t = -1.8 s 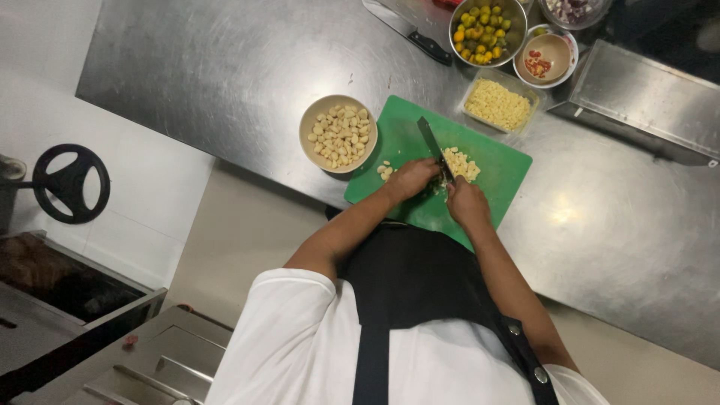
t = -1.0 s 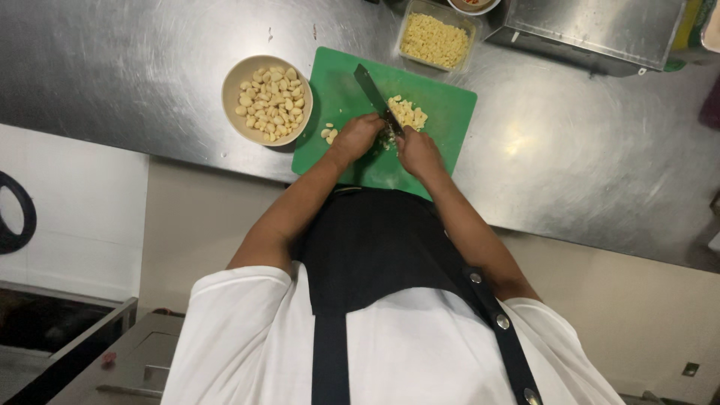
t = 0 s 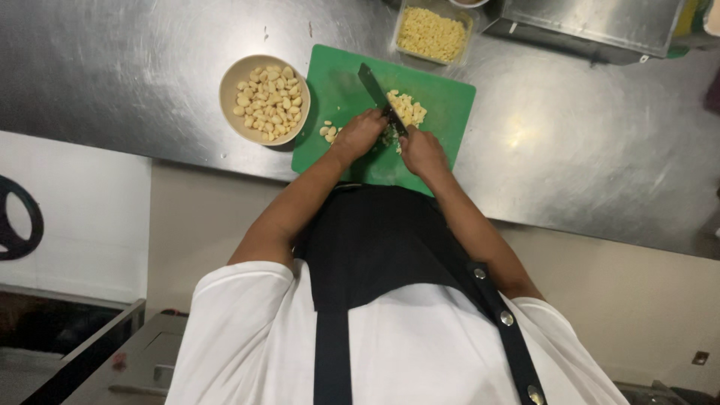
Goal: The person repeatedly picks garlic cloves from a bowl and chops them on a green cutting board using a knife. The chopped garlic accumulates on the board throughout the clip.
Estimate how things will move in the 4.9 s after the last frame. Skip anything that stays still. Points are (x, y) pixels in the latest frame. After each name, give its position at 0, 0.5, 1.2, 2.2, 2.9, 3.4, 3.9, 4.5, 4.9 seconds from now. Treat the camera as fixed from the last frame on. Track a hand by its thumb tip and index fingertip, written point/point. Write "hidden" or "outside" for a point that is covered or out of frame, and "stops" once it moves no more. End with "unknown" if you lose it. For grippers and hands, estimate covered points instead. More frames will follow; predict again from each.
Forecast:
left hand: (376, 129)/(382, 125) (377, 130)/(383, 125) (342, 130)/(341, 127) (377, 128)/(382, 124) (378, 129)/(383, 124) (379, 130)/(383, 128) (377, 129)/(385, 124) stops

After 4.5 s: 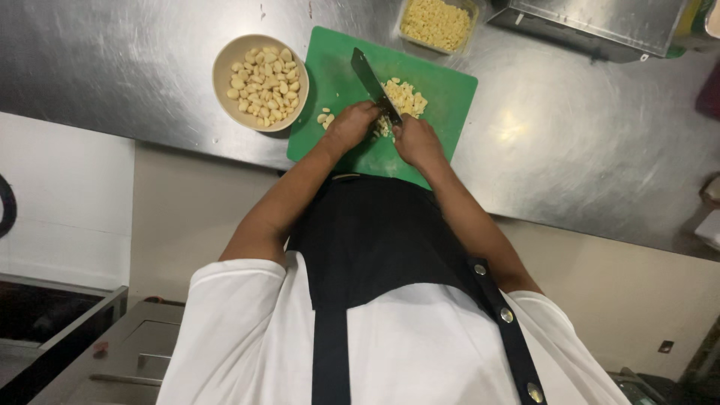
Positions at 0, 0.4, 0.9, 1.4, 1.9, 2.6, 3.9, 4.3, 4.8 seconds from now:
left hand: (369, 122)/(378, 116) (367, 124)/(377, 119) (346, 111)/(349, 104) (365, 129)/(369, 125) (369, 121)/(370, 117) (369, 119)/(376, 117) (367, 119)/(377, 112) (369, 119)/(375, 117) (368, 122)/(372, 117)

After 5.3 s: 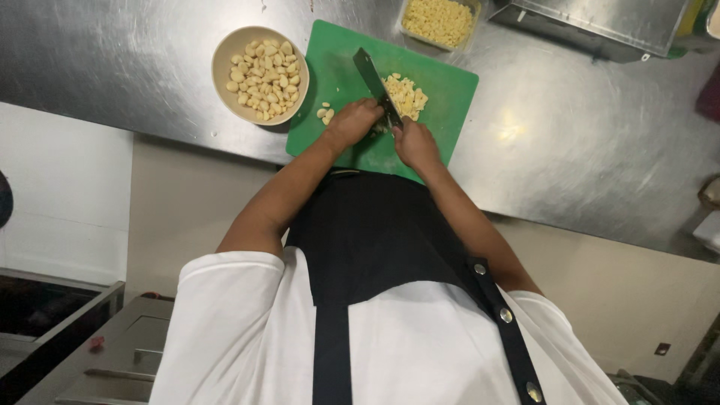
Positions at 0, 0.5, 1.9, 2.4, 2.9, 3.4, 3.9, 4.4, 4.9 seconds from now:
black-handled kitchen knife: (379, 90) (378, 88) (378, 92) (377, 91) (375, 88) (375, 86) (368, 97) (371, 95) (365, 93)
right hand: (396, 131)/(404, 128) (394, 129)/(401, 124) (397, 132)/(404, 128) (400, 128)/(407, 127) (395, 125)/(401, 121) (392, 127)/(398, 122) (391, 130)/(392, 128) stops

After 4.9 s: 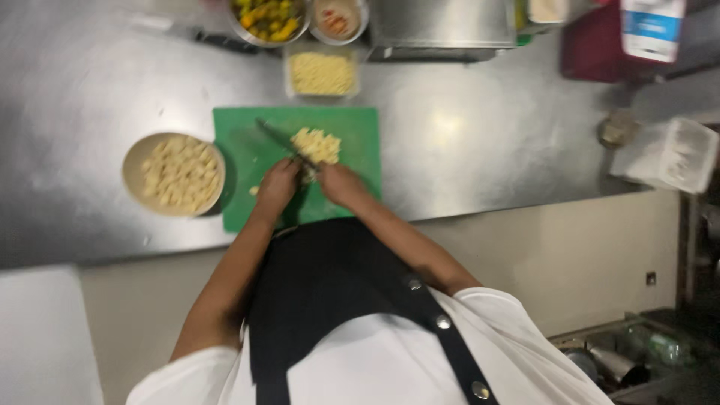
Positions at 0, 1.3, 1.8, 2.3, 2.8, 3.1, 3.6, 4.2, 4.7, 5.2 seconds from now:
left hand: (296, 174)/(300, 166) (300, 171)/(307, 164) (302, 171)/(305, 168) (271, 187)/(272, 179) (276, 176)/(277, 174) (297, 167)/(298, 162) (300, 174)/(303, 167) (302, 174)/(305, 167) (301, 173)/(304, 166) (292, 174)/(290, 168)

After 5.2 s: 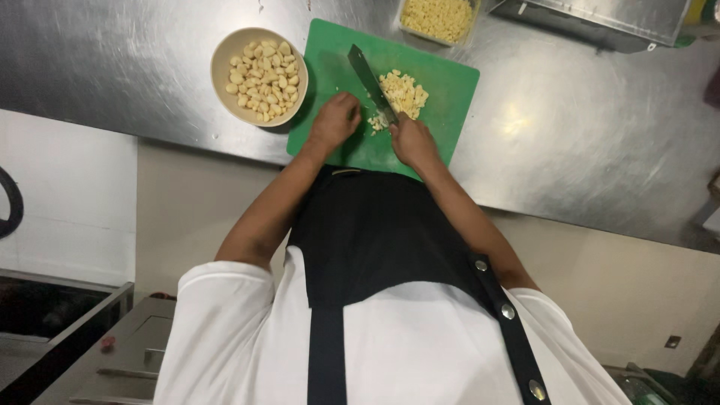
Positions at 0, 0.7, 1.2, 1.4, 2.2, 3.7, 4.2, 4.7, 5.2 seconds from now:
left hand: (357, 119)/(357, 112) (369, 119)/(369, 116) (369, 121)/(370, 118) (373, 121)/(373, 118) (372, 124)/(374, 119) stops

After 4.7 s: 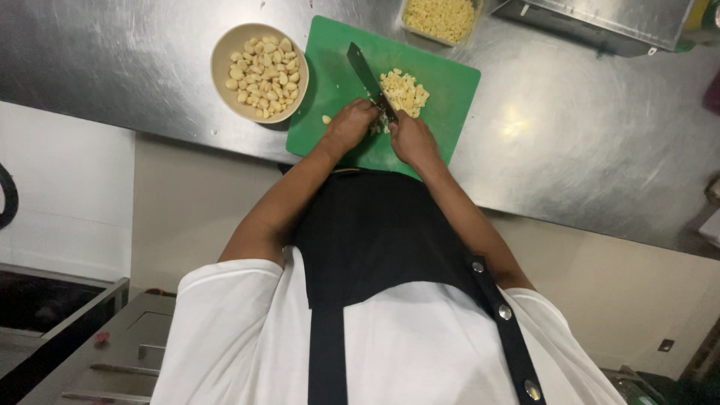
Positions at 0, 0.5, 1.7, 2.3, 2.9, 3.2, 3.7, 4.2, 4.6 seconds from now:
left hand: (366, 123)/(373, 119) (368, 126)/(373, 121) (366, 120)/(373, 116) (365, 123)/(372, 118) (368, 122)/(370, 118) (370, 123)/(369, 119) (339, 148)/(338, 134) (370, 119)/(370, 117) (369, 122)/(369, 118)

